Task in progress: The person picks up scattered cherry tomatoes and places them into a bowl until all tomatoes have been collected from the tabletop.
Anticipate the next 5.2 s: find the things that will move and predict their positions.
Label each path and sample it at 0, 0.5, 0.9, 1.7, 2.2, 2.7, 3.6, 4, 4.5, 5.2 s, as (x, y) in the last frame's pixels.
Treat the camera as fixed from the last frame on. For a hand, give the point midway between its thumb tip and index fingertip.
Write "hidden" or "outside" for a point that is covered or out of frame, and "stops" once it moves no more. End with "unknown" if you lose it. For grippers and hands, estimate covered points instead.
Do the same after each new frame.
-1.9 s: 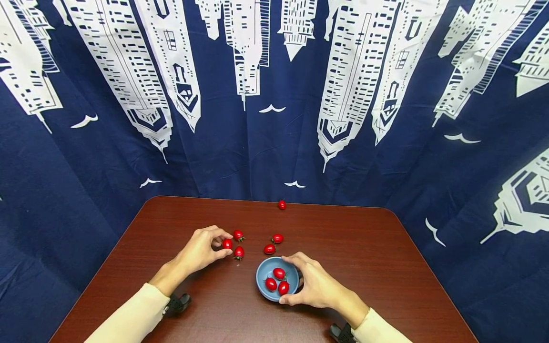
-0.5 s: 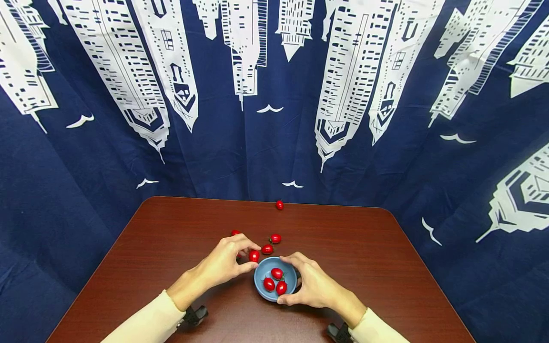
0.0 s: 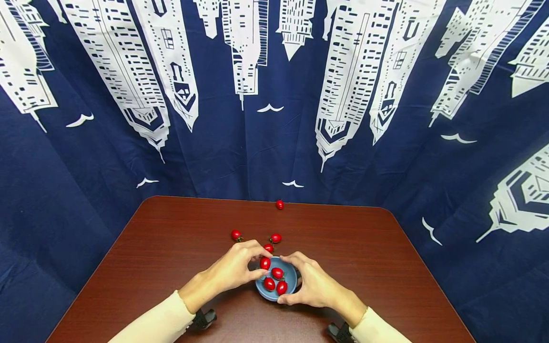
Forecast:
red cherry tomato: (265, 263) (270, 266) (266, 276) stops
left hand: (275, 265) (279, 268) (280, 267) (275, 262) (265, 256) (255, 253) (248, 253) stops

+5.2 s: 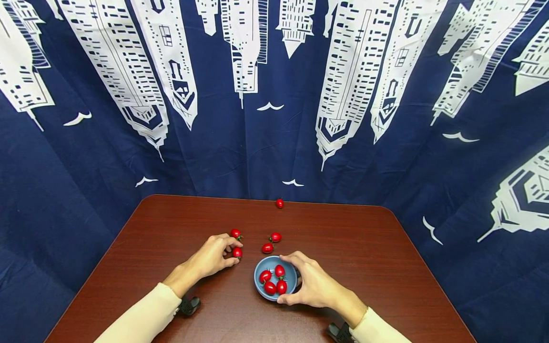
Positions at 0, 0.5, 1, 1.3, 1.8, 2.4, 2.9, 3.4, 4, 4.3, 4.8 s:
red cherry tomato: (237, 252) (237, 251) (241, 251) (244, 252) (250, 253) (259, 256) (266, 261) (272, 262) (273, 271) stops
left hand: (246, 254) (247, 253) (249, 253) (253, 253) (259, 254) (268, 258) (275, 263) (281, 264) (283, 262) (281, 261) (273, 252)

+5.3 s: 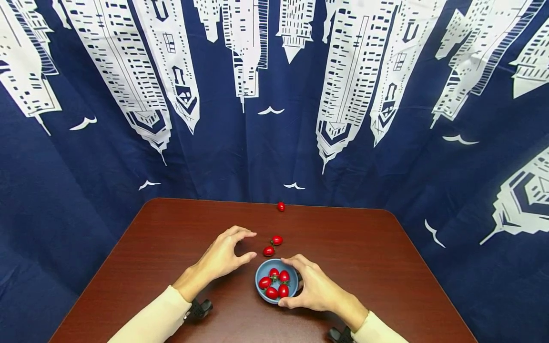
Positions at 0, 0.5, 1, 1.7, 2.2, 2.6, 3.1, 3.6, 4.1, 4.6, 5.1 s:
red cherry tomato: (237, 236) (237, 236) (237, 236) (237, 236) (238, 236) (239, 237) (242, 240) (249, 244) (257, 250) (267, 259) (273, 269)
left hand: (261, 245) (251, 236) (247, 236) (248, 238) (248, 237) (249, 238) (252, 242) (260, 246) (268, 253) (278, 263) (283, 272)

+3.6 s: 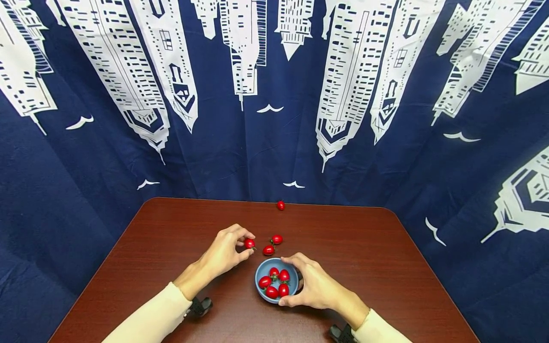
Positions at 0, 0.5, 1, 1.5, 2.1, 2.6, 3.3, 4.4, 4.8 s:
red cherry tomato: (249, 244) (257, 250) (267, 259) (272, 268) (275, 271) (279, 280) stops
left hand: (260, 246) (267, 252) (277, 262) (283, 272) (285, 274) (287, 274) (286, 267) (278, 244) (280, 248)

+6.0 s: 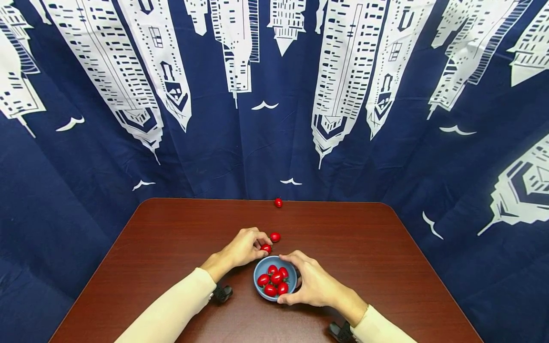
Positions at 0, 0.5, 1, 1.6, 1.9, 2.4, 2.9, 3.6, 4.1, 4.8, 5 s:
red cherry tomato: (266, 249) (263, 246) (262, 244) (265, 243) (267, 245) (268, 251) (269, 257) (268, 260) (264, 268) stops
left hand: (274, 249) (272, 247) (271, 245) (274, 245) (276, 247) (278, 252) (279, 257) (277, 262) (277, 262) (279, 257) (279, 253)

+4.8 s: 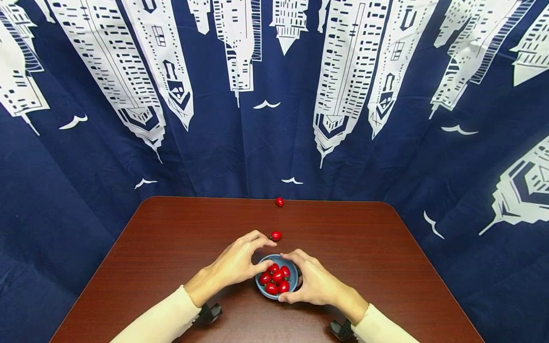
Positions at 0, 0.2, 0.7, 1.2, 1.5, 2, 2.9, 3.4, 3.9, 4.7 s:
red cherry tomato: (276, 235) (276, 235) (276, 235) (276, 235) (276, 235) (276, 235) (276, 236) (275, 235) (274, 235) (274, 247)
left hand: (280, 255) (280, 252) (282, 245) (284, 238) (284, 235) (286, 238) (284, 237) (283, 236) (282, 236) (281, 250)

